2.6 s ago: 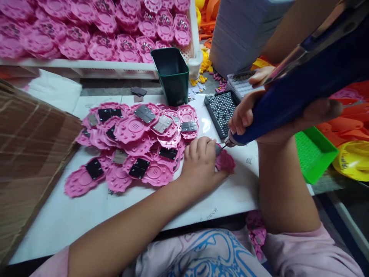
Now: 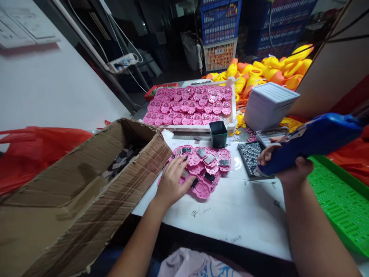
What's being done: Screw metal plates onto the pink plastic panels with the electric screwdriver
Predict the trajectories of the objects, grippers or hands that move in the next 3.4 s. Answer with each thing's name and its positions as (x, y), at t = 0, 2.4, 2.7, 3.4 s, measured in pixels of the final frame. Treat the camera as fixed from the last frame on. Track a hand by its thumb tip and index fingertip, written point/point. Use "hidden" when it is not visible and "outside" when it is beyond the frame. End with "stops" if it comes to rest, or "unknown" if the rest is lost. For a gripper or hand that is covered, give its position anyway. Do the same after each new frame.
blue electric screwdriver: (308, 142) hidden (301, 157) (310, 154)
left hand: (192, 175)/(189, 161) (219, 105)/(217, 101) (218, 101)/(216, 96) (219, 101)/(214, 97)

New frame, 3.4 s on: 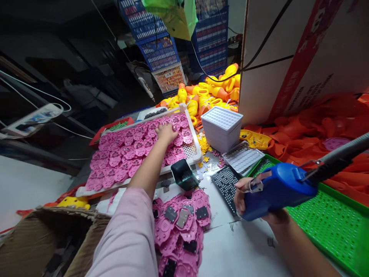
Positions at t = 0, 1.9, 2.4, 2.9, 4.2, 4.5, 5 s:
blue electric screwdriver: (277, 190) (280, 190) (275, 192) (255, 243) (273, 212) (275, 210) (275, 208)
pink plastic panel: (169, 132) (238, 276) (238, 276) (238, 276) (241, 272) (241, 270) (246, 271)
small dark metal plate: hidden hidden hidden (174, 202) (242, 269) (237, 267) (247, 276)
right hand: (266, 212)/(239, 190) (279, 218)/(244, 187) (286, 216)/(247, 188) (209, 199)/(194, 194) (282, 231)/(237, 196) (282, 223)/(240, 195) (284, 220)/(239, 191)

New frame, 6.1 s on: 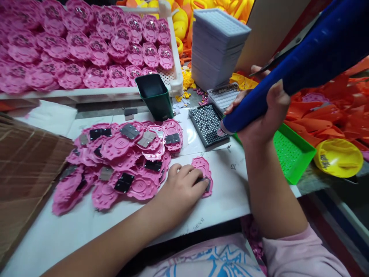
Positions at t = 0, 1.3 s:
blue electric screwdriver: (294, 69) (239, 105)
pink plastic panel: (202, 176) (197, 167)
small dark metal plate: (205, 182) (197, 171)
left hand: (201, 186)/(206, 185) (198, 177)/(202, 174)
right hand: (281, 81)/(257, 80) (258, 94)/(233, 80)

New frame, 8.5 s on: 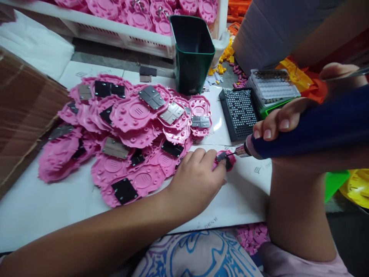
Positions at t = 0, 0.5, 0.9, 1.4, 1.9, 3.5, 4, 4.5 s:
blue electric screwdriver: (314, 127) (317, 133) (321, 140) outside outside hidden hidden (366, 149)
pink plastic panel: (224, 162) (224, 162) (224, 162) (224, 173) (222, 176) stops
left hand: (222, 175)/(221, 165) (222, 175)/(222, 166) (222, 173)/(220, 168) (223, 172)/(225, 161) (222, 172)/(223, 158) (222, 172)/(217, 164) (230, 205)/(219, 163) (229, 199)/(218, 164)

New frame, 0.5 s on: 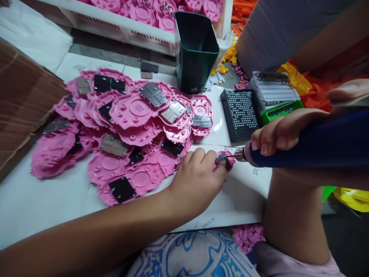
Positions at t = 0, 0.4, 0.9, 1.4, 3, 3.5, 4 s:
blue electric screwdriver: (319, 137) (324, 144) outside outside hidden hidden outside
pink plastic panel: (224, 162) (223, 162) (224, 174) (222, 176) stops
small dark metal plate: (223, 160) (223, 160) (225, 165) stops
left hand: (221, 176)/(221, 166) (222, 174)/(220, 168) (222, 173)/(225, 162) (221, 173)/(223, 159) (221, 173)/(216, 165) (228, 205)/(218, 164) (227, 199)/(218, 164)

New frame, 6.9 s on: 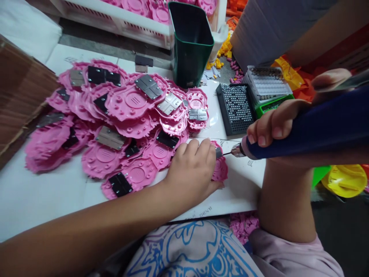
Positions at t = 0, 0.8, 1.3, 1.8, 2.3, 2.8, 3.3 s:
blue electric screwdriver: (311, 127) (315, 136) (319, 127) (322, 121) (367, 108) outside outside
pink plastic panel: (219, 163) (219, 164) (219, 166) (217, 199) (44, 141) hidden hidden
small dark metal plate: (217, 153) (218, 153) (217, 154) (211, 165) (44, 121) hidden hidden
left hand: (222, 183)/(212, 148) (223, 182)/(211, 153) (225, 184)/(212, 151) (222, 217)/(200, 152) (99, 144)/(33, 107) (58, 129)/(38, 98) outside

